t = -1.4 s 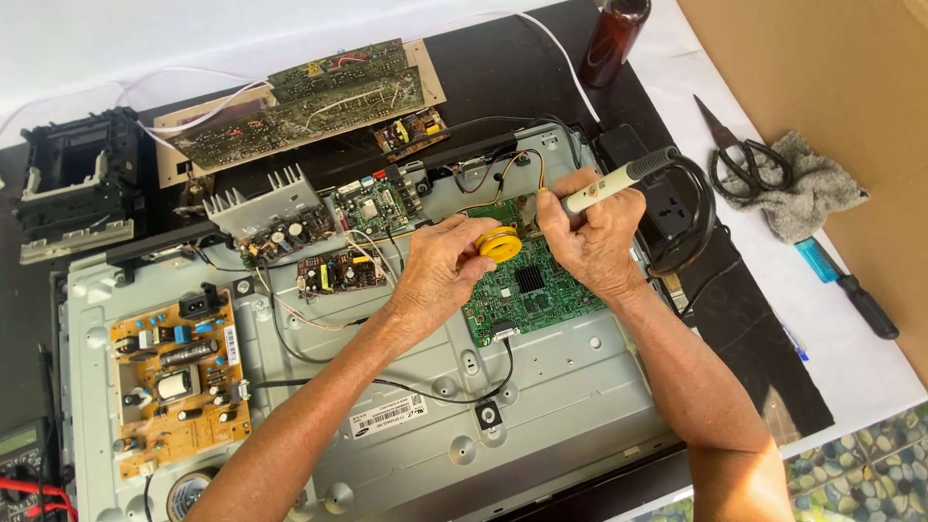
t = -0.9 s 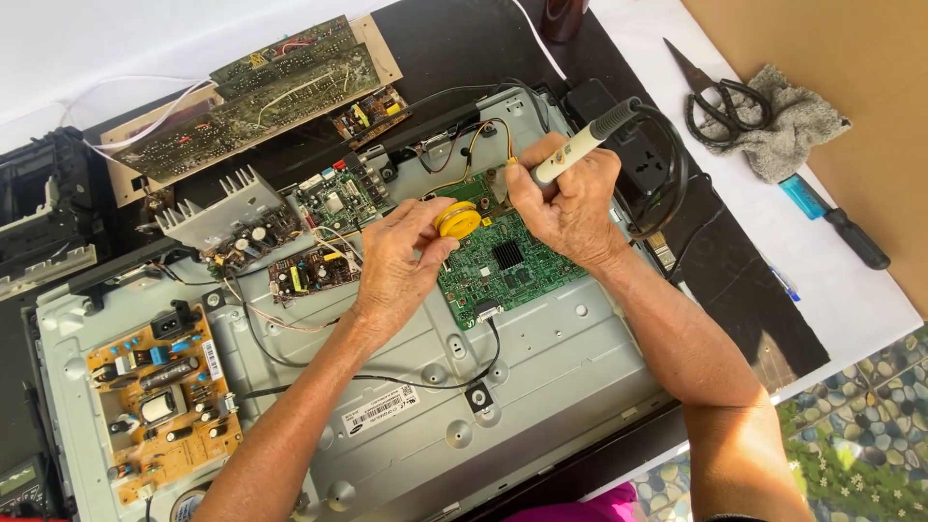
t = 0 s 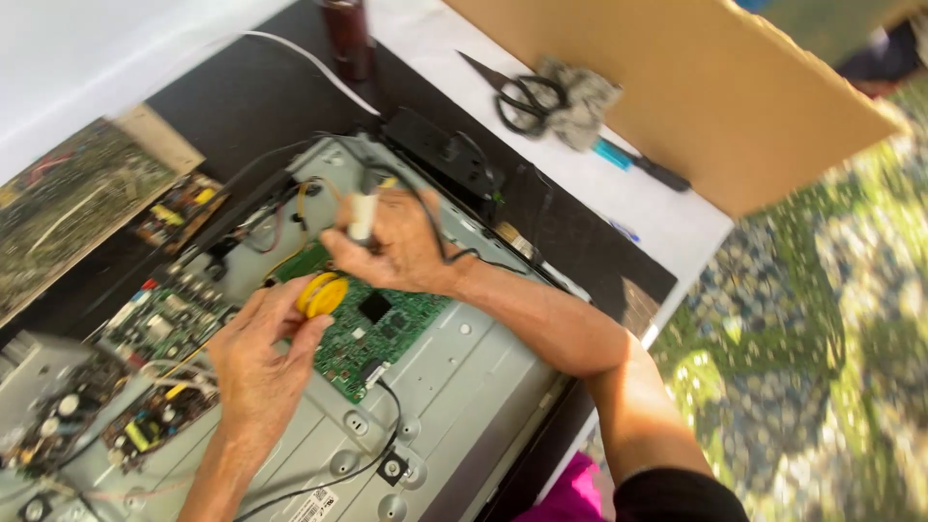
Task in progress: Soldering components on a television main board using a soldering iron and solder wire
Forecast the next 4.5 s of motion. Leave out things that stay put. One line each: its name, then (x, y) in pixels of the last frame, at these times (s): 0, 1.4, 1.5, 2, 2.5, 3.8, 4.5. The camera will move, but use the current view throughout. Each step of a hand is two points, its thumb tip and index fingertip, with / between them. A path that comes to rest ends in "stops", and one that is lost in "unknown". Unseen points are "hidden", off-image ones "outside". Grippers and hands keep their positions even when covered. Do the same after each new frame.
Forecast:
yellow solder wire spool: (323, 294) (318, 302) (320, 302) (320, 301) (313, 302) (316, 308) (303, 305)
white and grey soldering iron: (361, 220) (358, 244) (358, 244) (364, 214) (384, 216) (374, 223) (375, 223)
left hand: (331, 313)/(315, 282) (328, 321)/(308, 284) (326, 319)/(307, 285) (328, 319)/(312, 288) (319, 321)/(303, 287) (319, 320)/(307, 292) (312, 322)/(296, 290)

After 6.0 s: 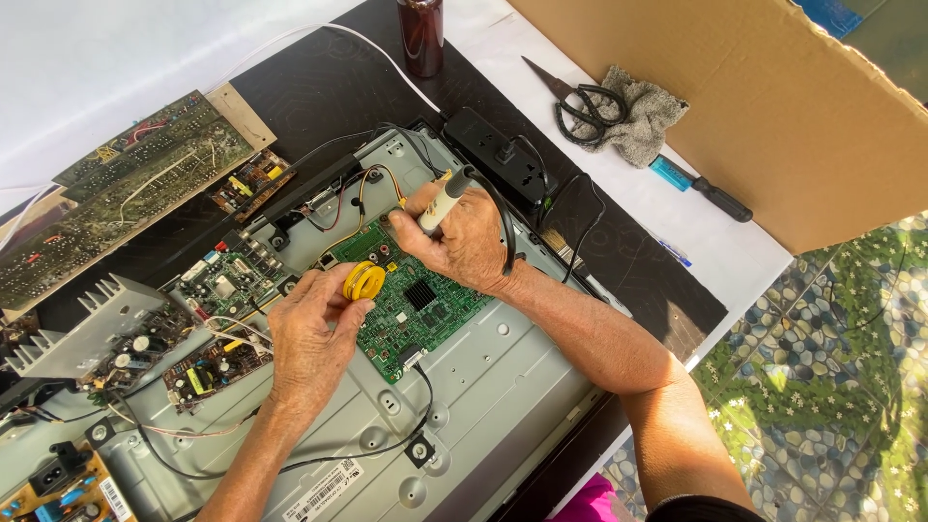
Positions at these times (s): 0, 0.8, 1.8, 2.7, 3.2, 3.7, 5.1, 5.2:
yellow solder wire spool: (364, 281) (365, 281) (372, 284) (375, 294) stops
white and grey soldering iron: (436, 210) (434, 211) (431, 220) (436, 229) (438, 233) (436, 236) (437, 217) (439, 212)
left hand: (370, 293)/(358, 267) (372, 293)/(361, 269) (383, 300)/(371, 268) (383, 308)/(364, 282) (379, 304)/(355, 280) (384, 306)/(362, 282) stops
right hand: (390, 212)/(414, 223) (384, 212)/(414, 224) (383, 218)/(406, 229) (378, 225)/(413, 238) (381, 227)/(412, 240) (378, 229)/(411, 242) (379, 219)/(414, 233) (381, 215)/(414, 229)

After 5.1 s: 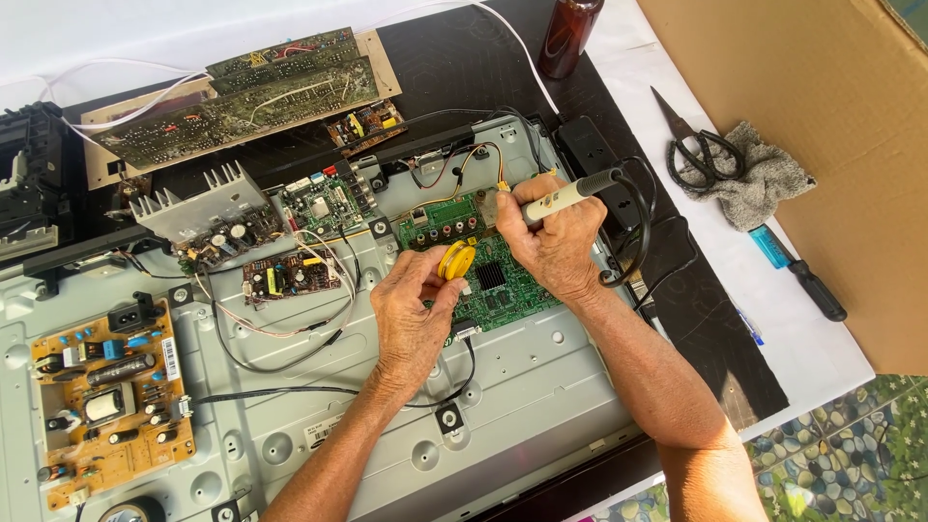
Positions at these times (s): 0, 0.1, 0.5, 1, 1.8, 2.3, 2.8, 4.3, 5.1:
white and grey soldering iron: (548, 204) (551, 200) (549, 201) (541, 202) (498, 175) (528, 160) (533, 157) (533, 151) (538, 148)
left hand: (461, 275)/(453, 245) (460, 276)/(452, 246) (458, 279)/(448, 250) (455, 277)/(445, 249) (456, 275)/(448, 246) (453, 273)/(447, 245) (453, 272)/(447, 244) (445, 262)/(434, 237) (447, 261)/(438, 237)
right hand: (494, 188)/(519, 213) (496, 185)/(520, 209) (501, 187)/(517, 208) (489, 190)/(514, 210) (460, 193)/(480, 207) (487, 181)/(500, 187) (494, 180)/(500, 187) (493, 171)/(507, 183) (497, 175)/(510, 177)

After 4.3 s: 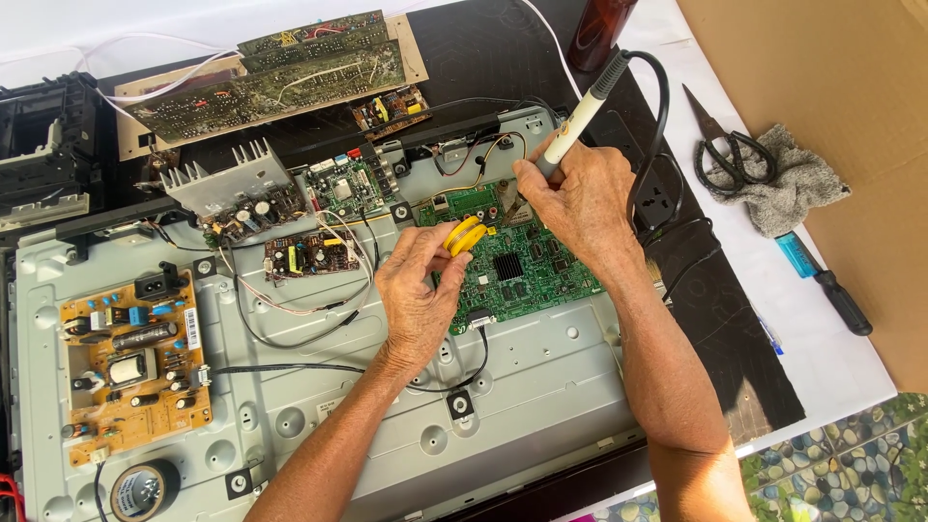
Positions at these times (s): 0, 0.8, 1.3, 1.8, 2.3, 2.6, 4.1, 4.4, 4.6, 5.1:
yellow solder wire spool: (464, 235) (468, 236) (466, 234) (466, 236) (469, 235) (472, 237) (474, 244) (478, 248) stops
left hand: (465, 249)/(456, 223) (467, 248)/(460, 223) (465, 248)/(456, 222) (468, 248)/(461, 223) (469, 246)/(460, 222) (474, 249)/(465, 225) (477, 254)/(468, 231) (480, 259)/(473, 237) (483, 260)/(476, 238) (488, 265)/(480, 243)
right hand: (520, 159)/(533, 173) (524, 164)/(537, 167) (506, 177)/(530, 181) (521, 167)/(531, 176) (520, 167)/(529, 173) (519, 166)/(532, 171) (516, 181)/(523, 172) (519, 187)/(521, 175) (520, 191)/(518, 178) (528, 171)/(531, 172)

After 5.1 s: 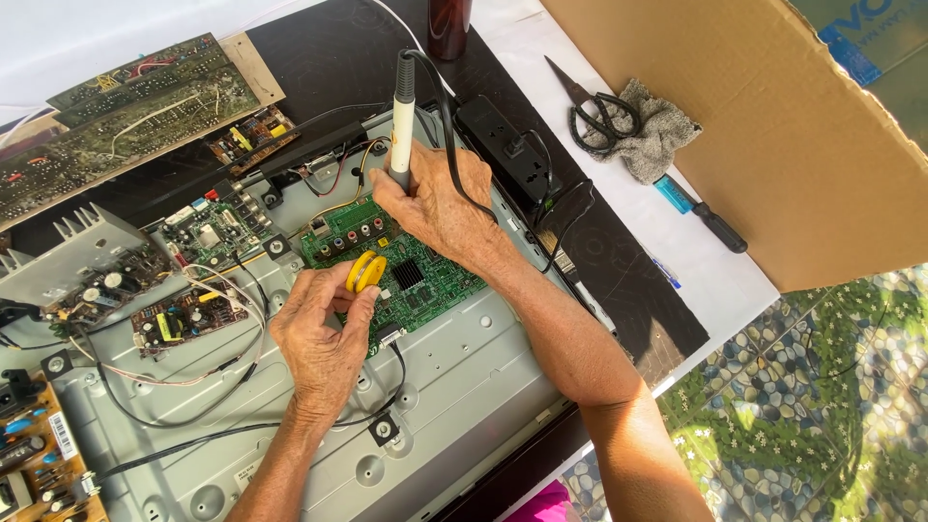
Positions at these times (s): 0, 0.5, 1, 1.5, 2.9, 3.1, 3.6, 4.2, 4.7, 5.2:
yellow solder wire spool: (365, 273) (371, 275) (360, 270) (351, 267) (342, 271) (342, 271) (343, 271) (345, 273) (365, 284) (369, 286)
white and grey soldering iron: (400, 149) (402, 148) (399, 153) (413, 151) (397, 162) (397, 163) (395, 166) (393, 166) (425, 146) (505, 208)
left hand: (375, 282)/(359, 262) (380, 283)/(365, 266) (366, 279)/(350, 260) (361, 278)/(344, 256) (349, 278)/(336, 260) (349, 279)/(335, 260) (349, 277)/(335, 261) (350, 278)/(340, 264) (369, 289)/(358, 270) (373, 288)/(365, 269)
right hand: (379, 181)/(388, 180) (366, 186)/(388, 180) (365, 181)/(392, 188) (358, 173)/(386, 186) (352, 183)/(379, 196) (352, 184)/(379, 197) (355, 185)/(380, 198) (355, 189)/(379, 202) (383, 172)/(389, 184) (445, 223)/(447, 238)

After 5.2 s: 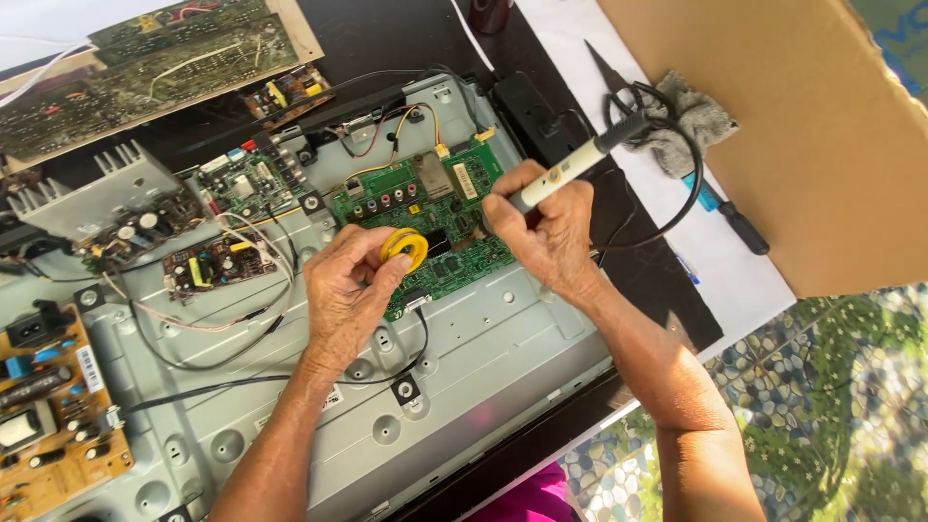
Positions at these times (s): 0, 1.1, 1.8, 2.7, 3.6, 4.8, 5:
yellow solder wire spool: (405, 249) (394, 247) (409, 262) (373, 258) stops
white and grey soldering iron: (551, 181) (557, 216) (560, 229) (530, 254) (523, 258) (520, 210) (521, 209)
left hand: (408, 251)/(401, 232) (399, 253)/(391, 233) (414, 266)/(410, 243) (380, 255)/(381, 234) (381, 256)/(382, 239) stops
right hand: (489, 192)/(489, 207) (500, 213)/(495, 223) (522, 214)/(519, 222) (470, 248)/(472, 246) (461, 254)/(462, 247) (471, 215)/(480, 214) (475, 212)/(483, 214)

